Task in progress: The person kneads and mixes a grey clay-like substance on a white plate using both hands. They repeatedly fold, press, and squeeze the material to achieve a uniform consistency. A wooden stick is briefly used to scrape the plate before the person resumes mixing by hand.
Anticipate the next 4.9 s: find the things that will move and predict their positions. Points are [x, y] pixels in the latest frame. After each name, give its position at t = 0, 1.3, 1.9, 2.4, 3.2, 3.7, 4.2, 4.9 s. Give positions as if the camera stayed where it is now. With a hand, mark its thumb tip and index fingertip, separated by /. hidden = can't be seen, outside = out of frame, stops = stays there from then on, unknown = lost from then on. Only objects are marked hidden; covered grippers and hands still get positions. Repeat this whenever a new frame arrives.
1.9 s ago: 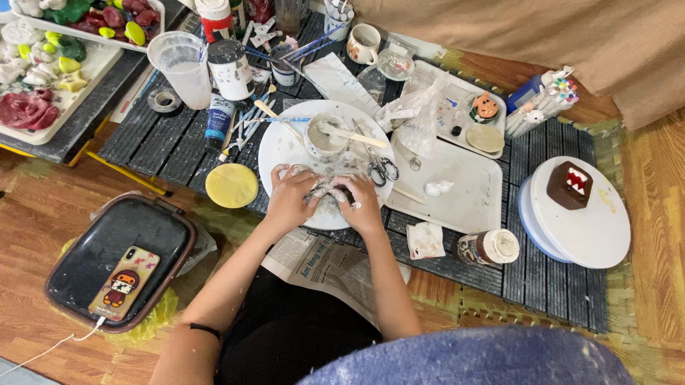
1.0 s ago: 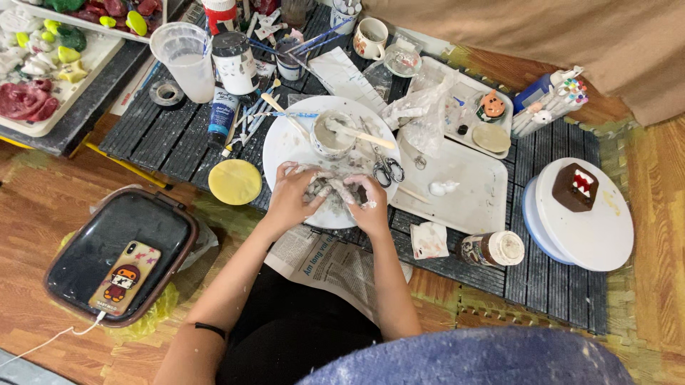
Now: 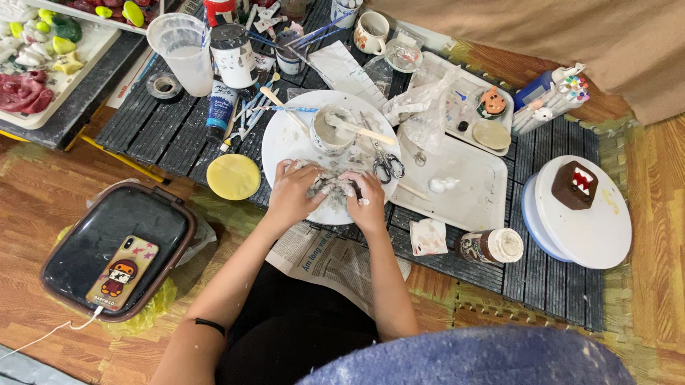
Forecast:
left hand: [326, 194]/[324, 173] [322, 194]/[321, 171] [321, 191]/[316, 165] [300, 194]/[301, 167] [338, 195]/[333, 173] [343, 186]/[337, 169] [338, 182]/[335, 162] [339, 193]/[336, 176]
right hand: [346, 186]/[344, 177] [358, 183]/[367, 172] [355, 185]/[351, 167] [363, 189]/[365, 172] [348, 185]/[346, 172] [353, 186]/[346, 163] [355, 175]/[354, 162] [366, 184]/[364, 176]

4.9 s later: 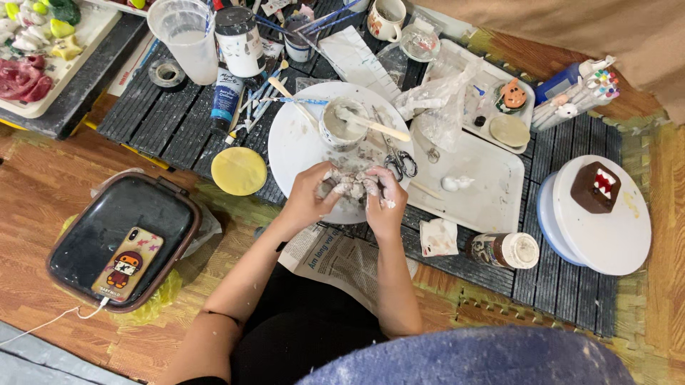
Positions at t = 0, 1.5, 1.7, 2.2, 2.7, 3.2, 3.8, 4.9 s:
grey crumbly clay: [349, 187] [336, 181] [337, 178] [340, 179] [338, 182] [340, 183] [346, 179] [346, 174]
left hand: [343, 191]/[340, 174] [330, 181]/[333, 165] [324, 184]/[332, 166] [335, 189]/[337, 162] [336, 195]/[333, 162] [331, 192]/[334, 173] [323, 178]/[325, 151] [327, 143]/[319, 128]
right hand: [370, 182]/[369, 174] [337, 187]/[351, 159] [330, 191]/[351, 156] [342, 187]/[353, 161] [336, 195]/[348, 166] [342, 190]/[357, 172] [363, 169]/[383, 160] [354, 168]/[370, 163]

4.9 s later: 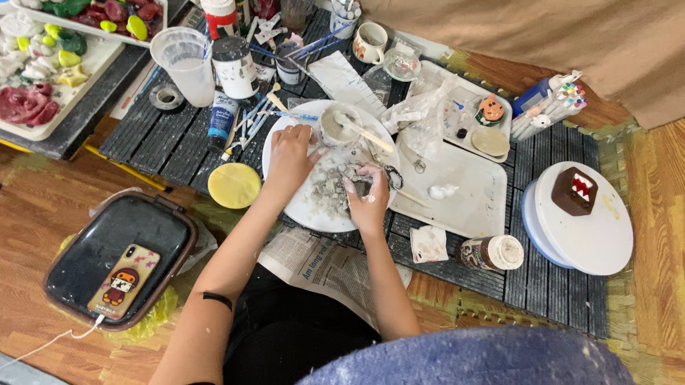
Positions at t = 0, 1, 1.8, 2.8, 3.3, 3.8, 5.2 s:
grey crumbly clay: [338, 185] [324, 190] [335, 196] [322, 192] [340, 193] stops
left hand: [319, 156]/[311, 142] [310, 195]/[298, 185] [310, 194]/[301, 176] [307, 189]/[304, 168] [305, 205]/[303, 175] [347, 210]/[331, 177] [320, 198]/[332, 170]
right hand: [346, 180]/[361, 174] [327, 172]/[338, 156] [358, 200]/[364, 177] [341, 192]/[337, 179] [376, 195]/[384, 172] [358, 187]/[365, 164] [345, 217]/[364, 177]

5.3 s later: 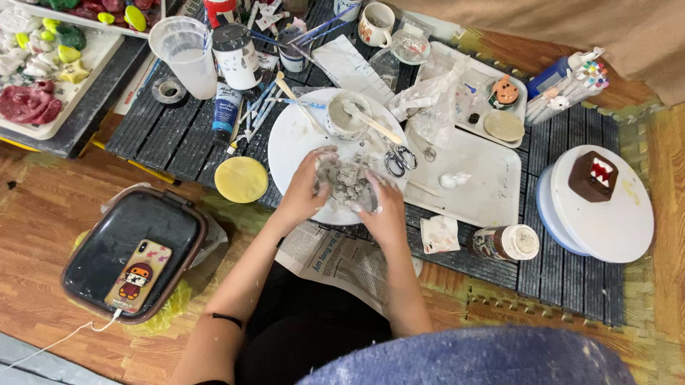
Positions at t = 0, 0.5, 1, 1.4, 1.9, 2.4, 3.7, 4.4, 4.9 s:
grey crumbly clay: [346, 180] [343, 180] [343, 183] [343, 185] [335, 185] [329, 181] [345, 186] [333, 188] [331, 185]
left hand: [325, 185]/[332, 152] [328, 205]/[331, 186] [328, 206]/[331, 191] [334, 198]/[335, 181] [328, 200]/[315, 175] [323, 194]/[306, 151] [330, 174]/[343, 153] [303, 173]/[314, 160] [294, 169]/[308, 159]
right hand: [348, 202]/[367, 169] [367, 193]/[364, 183] [364, 187]/[366, 182] [369, 181]/[372, 170] [350, 183]/[355, 177] [348, 190]/[347, 178] [358, 182]/[363, 172] [351, 201]/[348, 177] [353, 195]/[347, 173]

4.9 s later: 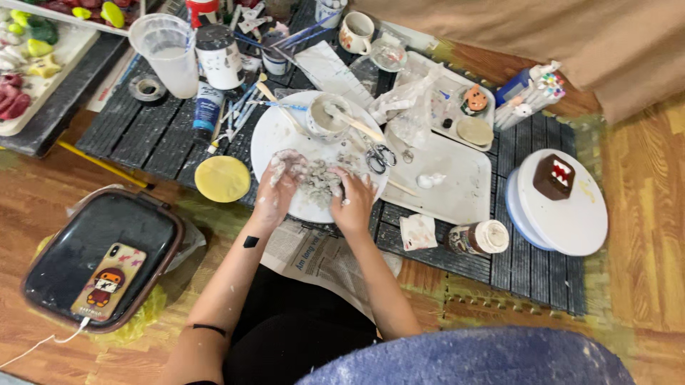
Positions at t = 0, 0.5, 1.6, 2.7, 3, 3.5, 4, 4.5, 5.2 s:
grey crumbly clay: [317, 181] [334, 181] [342, 180] [339, 180] [341, 177] [338, 179] [338, 184] stops
left hand: [281, 165]/[294, 155] [312, 180]/[318, 164] [339, 198]/[345, 187] [325, 185]/[326, 173] [336, 193]/[337, 186] [338, 189]/[333, 175] [328, 182]/[331, 169] [324, 175]/[334, 172] [323, 179]/[329, 164]
right hand: [339, 191]/[332, 169] [337, 194]/[358, 163] [395, 164]/[373, 153] [362, 176]/[377, 152] [378, 173]/[375, 154] [359, 182]/[367, 162] [361, 178]/[370, 157] [353, 175]/[376, 164] [354, 173]/[353, 168]

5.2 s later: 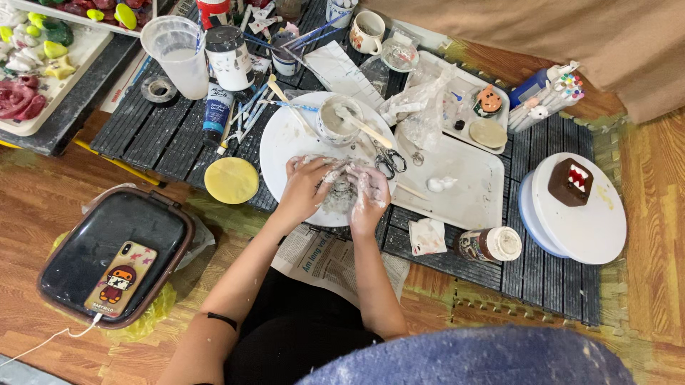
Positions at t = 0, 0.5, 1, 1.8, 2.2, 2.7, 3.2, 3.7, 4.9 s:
grey crumbly clay: [341, 187] [340, 188] [334, 186] [326, 187] [326, 186] [329, 187] [334, 191] stops
left hand: [330, 182]/[337, 167] [323, 178]/[336, 159] [312, 171]/[318, 155] [313, 172]/[322, 164] [310, 169]/[326, 157] [309, 166]/[329, 159] [326, 177]/[323, 176] [339, 197]/[342, 174] [324, 181]/[327, 174]
right hand: [362, 177]/[361, 171] [360, 179]/[371, 168] [369, 174]/[371, 160] [333, 181]/[339, 169] [333, 179]/[340, 166] [349, 175]/[350, 168] [357, 174]/[370, 161] [378, 175]/[381, 157] [358, 187]/[359, 164]

